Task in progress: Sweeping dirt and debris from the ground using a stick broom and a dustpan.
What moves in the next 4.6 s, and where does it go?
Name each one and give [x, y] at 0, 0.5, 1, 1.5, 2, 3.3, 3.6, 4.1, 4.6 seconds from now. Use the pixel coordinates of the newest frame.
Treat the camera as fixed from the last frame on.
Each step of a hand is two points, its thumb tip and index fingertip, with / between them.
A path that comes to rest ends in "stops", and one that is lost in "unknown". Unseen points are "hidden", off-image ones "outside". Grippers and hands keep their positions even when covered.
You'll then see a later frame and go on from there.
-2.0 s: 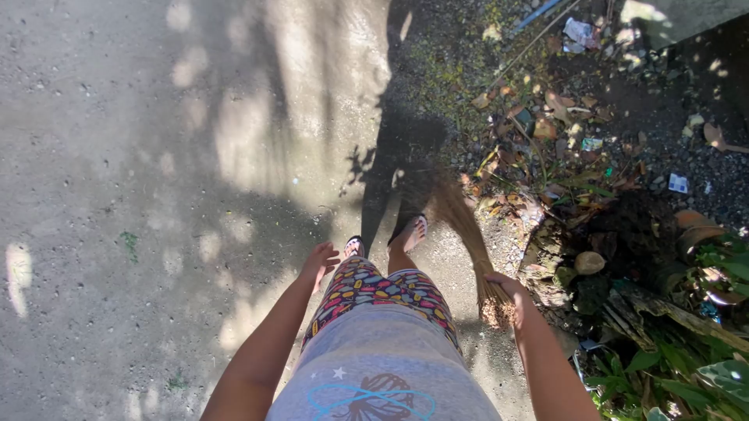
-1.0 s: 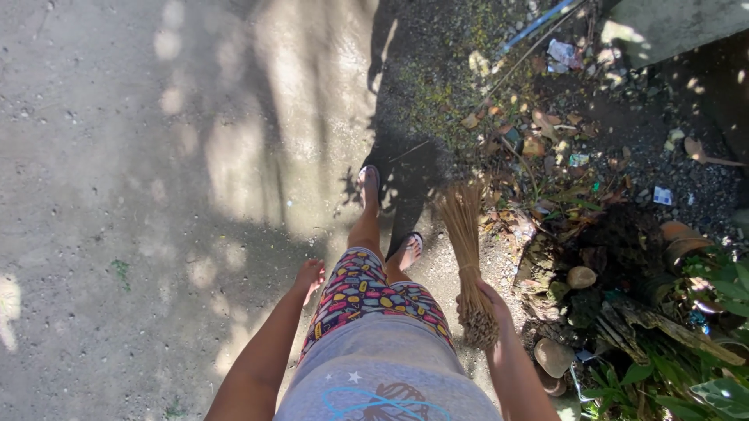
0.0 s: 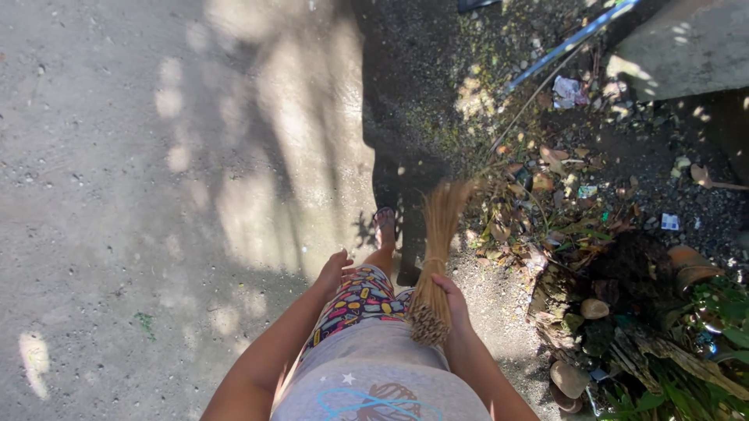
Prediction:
stick broom: [438, 257] [432, 193] [384, 173] [467, 183] [479, 108] [511, 130] [500, 109] [487, 114] [476, 118]
black long-handled dustpan: [477, 5] [477, 5] [477, 5] [477, 5] [477, 5] [477, 5] [477, 5] outside outside
left hand: [344, 250]/[348, 253] [335, 252]/[340, 252] [358, 234]/[371, 235] [360, 206]/[369, 208] [379, 182]/[386, 185] [421, 12]/outside outside outside outside
right hand: [436, 274]/[424, 279] [434, 215]/[423, 222] [388, 203]/[378, 210] [458, 194]/[447, 199] [483, 131]/[469, 139] [521, 154]/[502, 159] [499, 140]/[484, 148] unknown

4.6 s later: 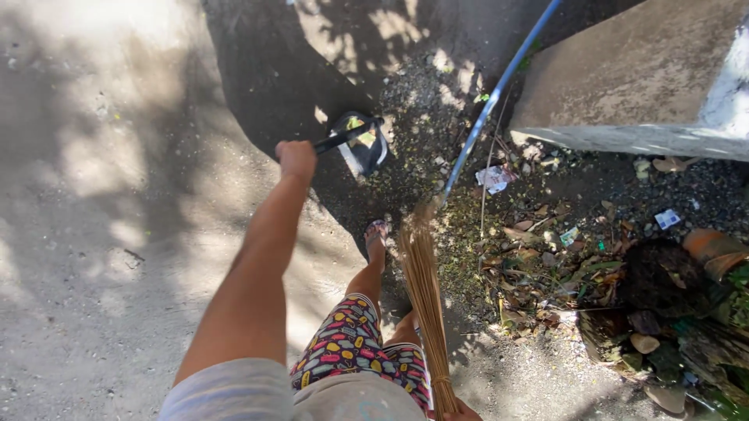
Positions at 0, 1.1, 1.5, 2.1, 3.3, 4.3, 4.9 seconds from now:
stick broom: [428, 310] [397, 270] [382, 242] [429, 261] [527, 270] [645, 327] [693, 371]
black long-handled dustpan: [360, 144] [255, 257] [263, 235] [284, 194] [350, 186] [439, 187] [489, 185]
left hand: [306, 150]/[304, 157] [246, 329]/[254, 335] [255, 324]/[263, 331] [266, 302]/[273, 312] [338, 299]/[346, 306] [440, 302]/[442, 313] [479, 281]/[476, 289]
right hand: [445, 407]/[441, 394] [391, 289]/[381, 296] [381, 271]/[371, 275] [427, 295]/[407, 304] [527, 288]/[506, 293] [638, 356]/[618, 345] [683, 385]/[670, 380]

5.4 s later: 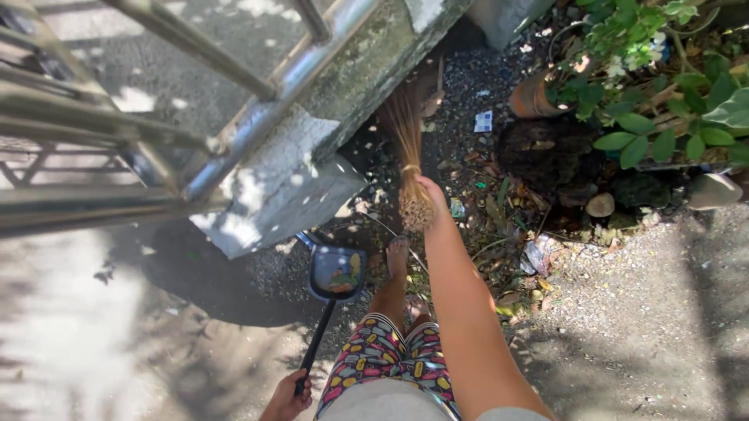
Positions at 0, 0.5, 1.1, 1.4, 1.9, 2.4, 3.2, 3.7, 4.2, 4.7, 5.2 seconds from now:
stick broom: [410, 158] [409, 151] [420, 148] [419, 169] [430, 172] [426, 155] [440, 236] [469, 258] [488, 420] outside [530, 396]
black long-handled dustpan: [337, 272] [349, 249] [362, 233] [348, 235] [351, 239] [363, 231] [361, 241] [370, 276] [357, 350] [324, 417] outside
large dry brown leaf: [432, 105] [432, 105] [443, 94] [455, 82] [455, 82] [468, 85] [465, 185] stops
left hand: [305, 369]/[308, 378] [304, 347]/[307, 356] [307, 336]/[309, 343] [304, 340]/[308, 347] [300, 341]/[301, 347] [299, 339]/[301, 345] [307, 342]/[306, 349] [322, 390]/[324, 397] outside outside outside
right hand: [413, 175]/[403, 182] [409, 169]/[399, 177] [425, 166]/[413, 170] [403, 188]/[403, 189] [419, 186]/[414, 195] [423, 164]/[412, 168] [444, 248]/[429, 246] [480, 284]/[464, 285] outside outside outside

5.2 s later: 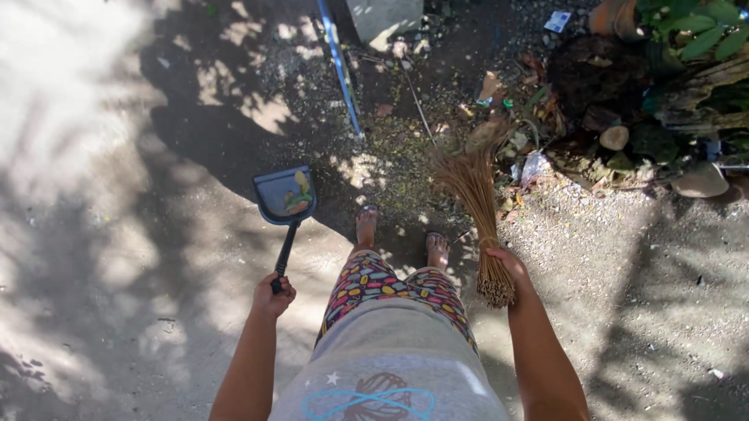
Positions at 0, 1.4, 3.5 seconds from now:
stick broom: [482, 216] [475, 292] hidden
black long-handled dustpan: [286, 196] [343, 301] [422, 393]
left hand: [277, 273]/[281, 277] [365, 369]/[370, 373] [464, 382]/[471, 380]
right hand: [486, 249]/[481, 254] [494, 317]/[489, 312] unknown

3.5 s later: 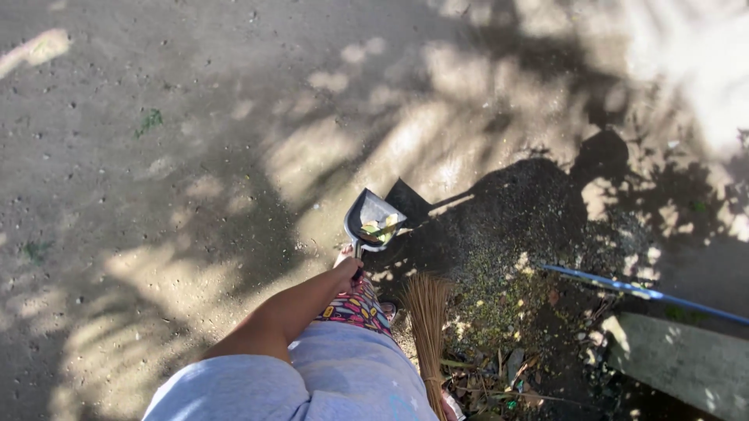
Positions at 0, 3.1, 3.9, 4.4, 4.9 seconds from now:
black long-handled dustpan: [373, 221] outside outside outside outside
left hand: [364, 263]/[366, 271] outside outside outside outside

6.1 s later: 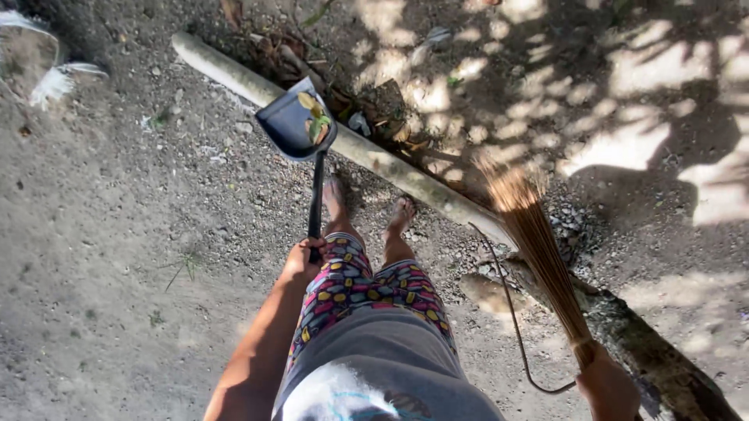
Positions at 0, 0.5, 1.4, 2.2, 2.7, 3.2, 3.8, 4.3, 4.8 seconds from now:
stick broom: [550, 269] [448, 228] [378, 164] [407, 192] [473, 191] [506, 136] [609, 26] outside outside
black long-handled dustpan: [297, 122] [301, 68] [259, 67] [260, 60] [292, 50] [328, 18] outside outside outside
left hand: [320, 242]/[321, 243] [299, 197]/[304, 205] [267, 190]/[270, 193] [253, 179]/[253, 182] [268, 159]/[270, 163] [314, 120]/[312, 122] [341, 10]/[340, 13] outside outside
right hand: [587, 359]/[593, 343] [481, 280]/[484, 265] [407, 222]/[415, 212] [383, 227]/[392, 223] [432, 240]/[459, 230] [456, 165]/[464, 169] [568, 90]/[593, 77] [448, 6]/[449, 15] outside

